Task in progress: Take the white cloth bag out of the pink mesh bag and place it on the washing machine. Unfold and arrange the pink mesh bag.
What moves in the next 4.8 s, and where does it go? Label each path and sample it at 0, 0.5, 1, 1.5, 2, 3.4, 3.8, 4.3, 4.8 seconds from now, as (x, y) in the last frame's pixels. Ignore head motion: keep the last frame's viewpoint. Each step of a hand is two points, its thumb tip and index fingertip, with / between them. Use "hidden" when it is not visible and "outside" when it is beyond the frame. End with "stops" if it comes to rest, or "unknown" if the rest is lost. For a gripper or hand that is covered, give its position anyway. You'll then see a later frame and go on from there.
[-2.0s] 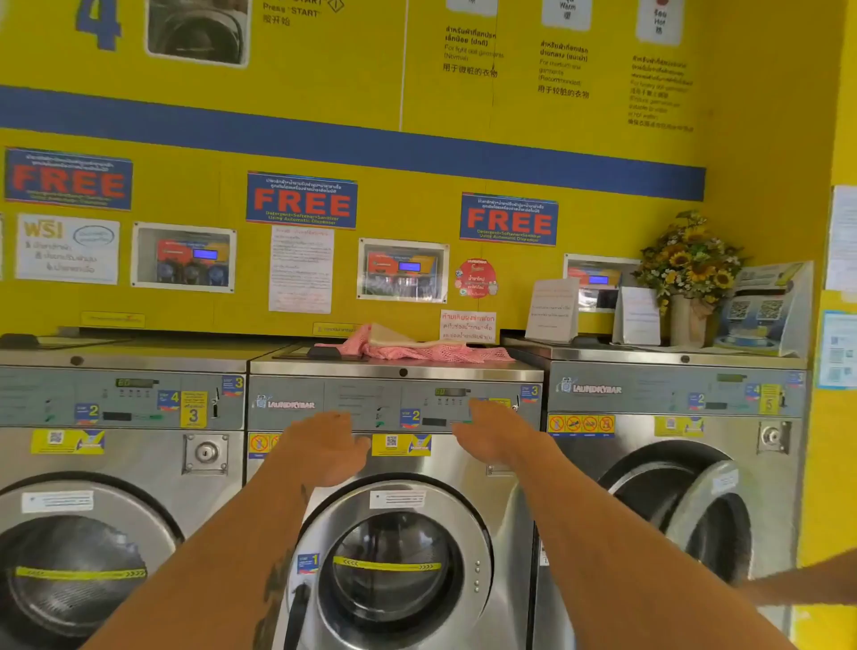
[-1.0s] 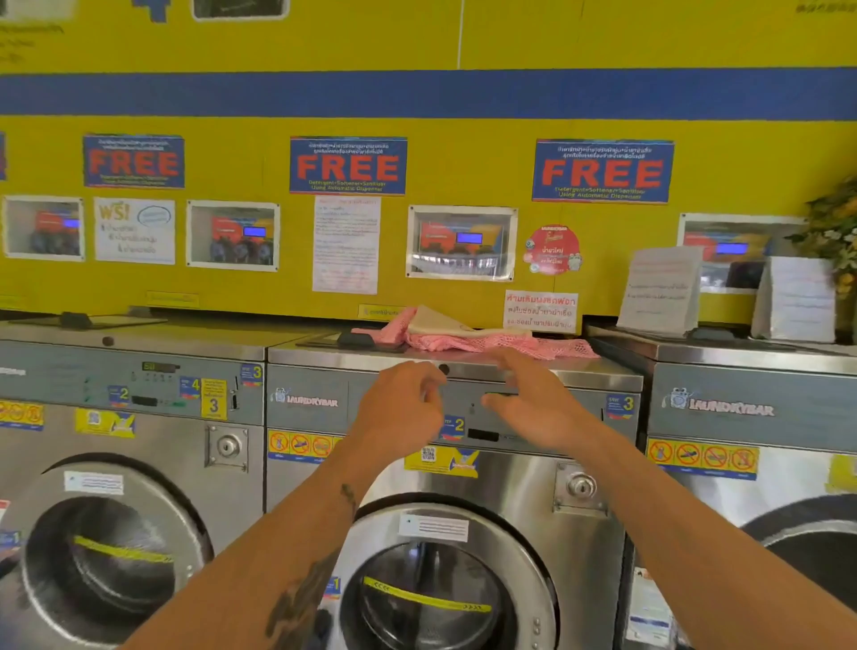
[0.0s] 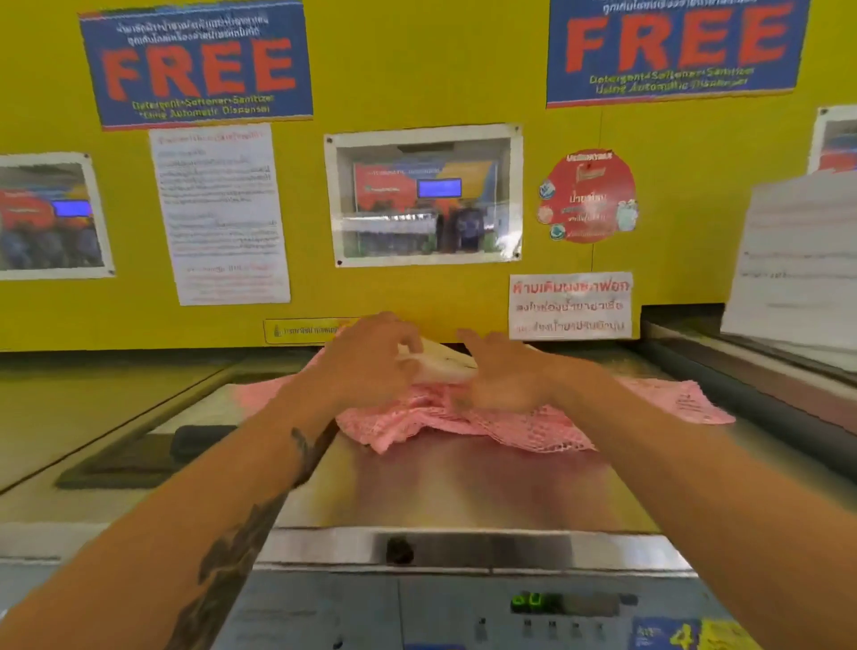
white cloth bag: (437, 360) (443, 345) (456, 342) (596, 371) (577, 369) stops
pink mesh bag: (279, 391) (279, 391) (279, 391) (279, 391) (279, 391) (279, 391) (279, 391) (279, 391) (362, 385)
pink mesh bag: (529, 422) (529, 422) (529, 422) (529, 422) (529, 422) (469, 416) (457, 366) (570, 391) (581, 371)
left hand: (415, 364)/(422, 356) (458, 372)/(438, 378) (407, 393)/(433, 373) (386, 400)/(409, 364) (380, 384)/(393, 361) (381, 370)/(394, 373) (413, 341)/(427, 326) (449, 380)/(464, 374) (357, 351)/(371, 346)
right hand: (444, 406)/(450, 333) (480, 382)/(472, 363) (504, 358)/(485, 319) (527, 394)/(533, 370) (401, 391)/(411, 347) (390, 408)/(395, 357) (462, 315)/(445, 294) (573, 373)/(579, 368) (414, 346)/(403, 318)

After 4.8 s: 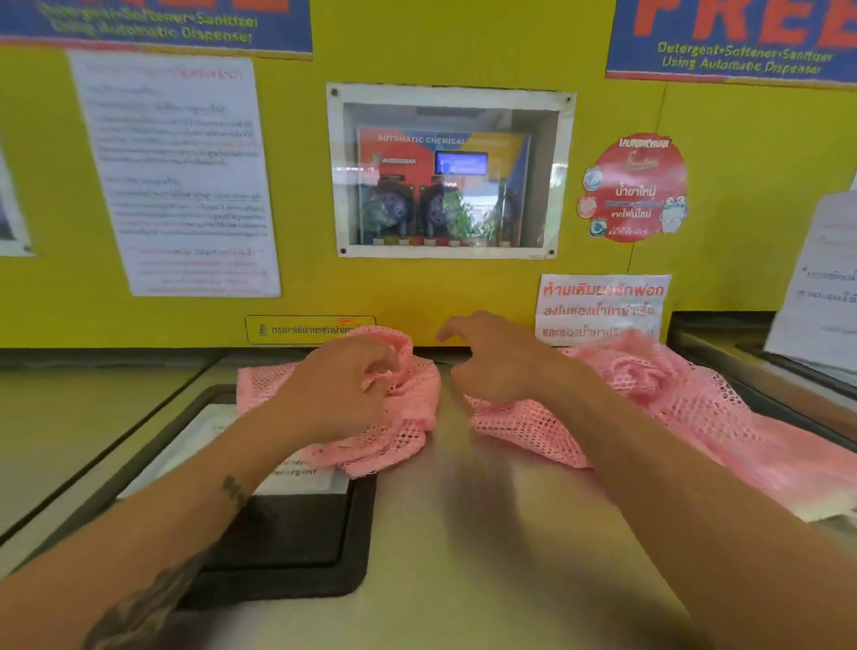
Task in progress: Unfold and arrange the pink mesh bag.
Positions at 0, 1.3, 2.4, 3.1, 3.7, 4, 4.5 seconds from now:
pink mesh bag: (382, 409) (347, 390) (367, 491) (350, 489) (320, 507) (293, 500) (323, 477)
left hand: (387, 378)/(401, 370) (297, 329)/(299, 351) (316, 375)/(312, 352) (277, 399)/(300, 404) (308, 380)/(321, 362) (288, 378)/(304, 346) (280, 381)/(296, 349)
right hand: (459, 375)/(437, 334) (436, 381)/(428, 358) (420, 435)/(373, 412) (406, 370)/(385, 355) (408, 402)/(390, 373) (346, 446)/(329, 406) (403, 341)/(394, 332)

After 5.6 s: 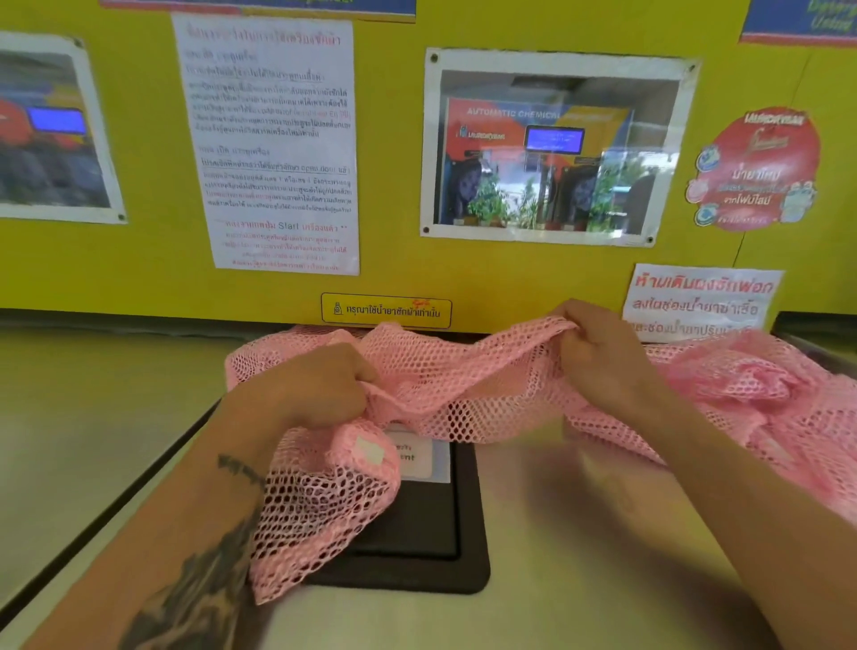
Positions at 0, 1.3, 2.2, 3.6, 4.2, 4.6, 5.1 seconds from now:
pink mesh bag: (391, 409) (406, 464) (433, 456) (425, 453) (416, 433) (414, 462) (385, 448)
left hand: (351, 398)/(381, 421) (400, 403)/(415, 410) (380, 405)/(386, 357) (383, 412)/(400, 389) (357, 401)/(363, 372) (438, 431)/(430, 382) (415, 414)/(389, 352)
right hand: (565, 329)/(541, 334) (512, 381)/(482, 370) (578, 339)/(548, 347) (510, 388)/(494, 366) (578, 326)/(556, 317) (498, 420)/(487, 403) (493, 388)/(471, 390)

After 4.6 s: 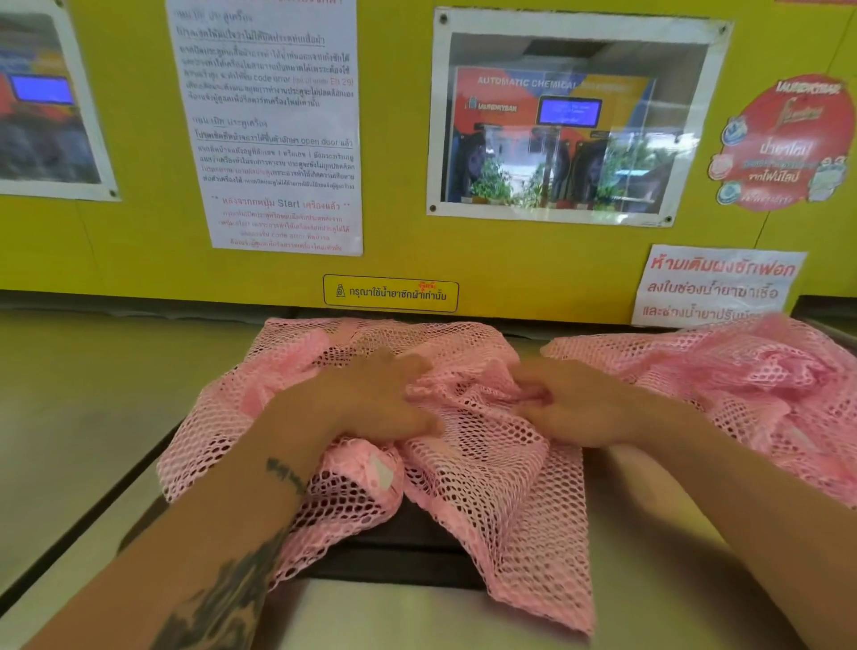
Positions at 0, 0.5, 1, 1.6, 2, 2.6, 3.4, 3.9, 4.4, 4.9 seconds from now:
pink mesh bag: (422, 449) (392, 435) (393, 458) (384, 442) (369, 421) (351, 428) (378, 442) (336, 441) (309, 438) (314, 436)
left hand: (447, 417)/(437, 367) (423, 400)/(395, 335) (432, 423)/(456, 401) (439, 402)/(378, 360) (392, 378)/(365, 320) (465, 441)/(447, 379) (450, 399)/(456, 372) (294, 462)/(263, 392) (86, 424)/(74, 440) (87, 487)/(139, 438)
right hand: (508, 407)/(496, 389) (505, 373)/(481, 375) (521, 371)/(510, 363) (503, 407)/(505, 380) (530, 416)/(524, 377) (531, 433)/(493, 430) (512, 384)/(513, 387) (391, 513)/(369, 421) (363, 431)/(347, 404) (355, 455)/(352, 402)

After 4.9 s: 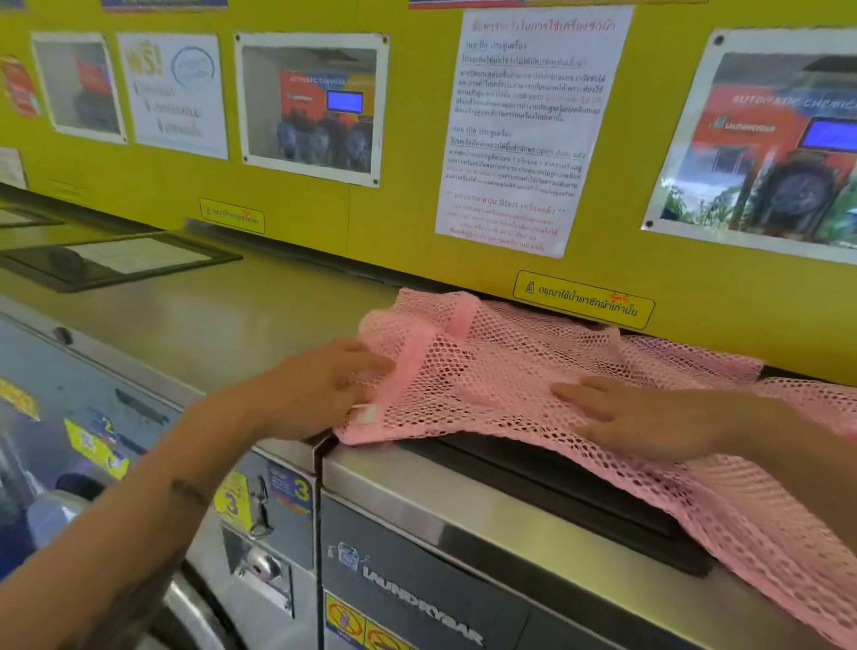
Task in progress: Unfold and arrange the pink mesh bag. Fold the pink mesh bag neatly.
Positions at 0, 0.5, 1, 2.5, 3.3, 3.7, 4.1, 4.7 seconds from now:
pink mesh bag: (529, 399) (512, 417) (488, 432) (441, 519) stops
pink mesh bag: (817, 402) (817, 402) (817, 402) outside outside outside outside (788, 479)
left hand: (369, 386)/(396, 364) (394, 312)/(405, 296) (419, 378)/(402, 338) outside (772, 232)/(795, 248) (645, 252)/(672, 263) (599, 290)/(599, 301) (565, 370)/(569, 378)
right hand: (563, 425)/(548, 385) (510, 394)/(498, 363) (561, 402)/(543, 375) outside outside outside outside/(830, 364) (715, 381)/(706, 385)

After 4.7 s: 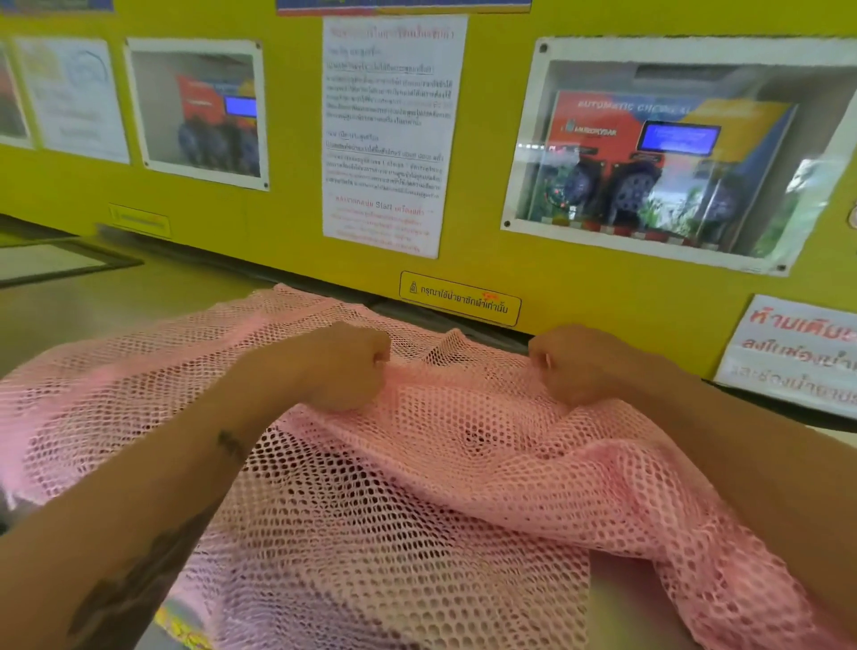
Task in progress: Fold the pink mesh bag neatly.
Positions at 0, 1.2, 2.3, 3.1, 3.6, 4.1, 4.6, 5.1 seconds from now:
pink mesh bag: (536, 462) (229, 344) (377, 412) (444, 405) (449, 433) (401, 472) (351, 522) (322, 506)
left hand: (380, 366)/(384, 373) (38, 279)/(68, 275) (360, 409)/(382, 409) (441, 406)/(450, 426) (453, 481)/(439, 506) (429, 482)/(424, 412) (271, 391)/(279, 403) (106, 458)/(149, 384)
right hand: (551, 373)/(544, 377) (268, 235)/(256, 241) (483, 462)/(432, 408) (527, 420)/(509, 419) (581, 314)/(575, 299) (558, 390)/(568, 402) (311, 406)/(317, 416) (172, 493)/(141, 473)

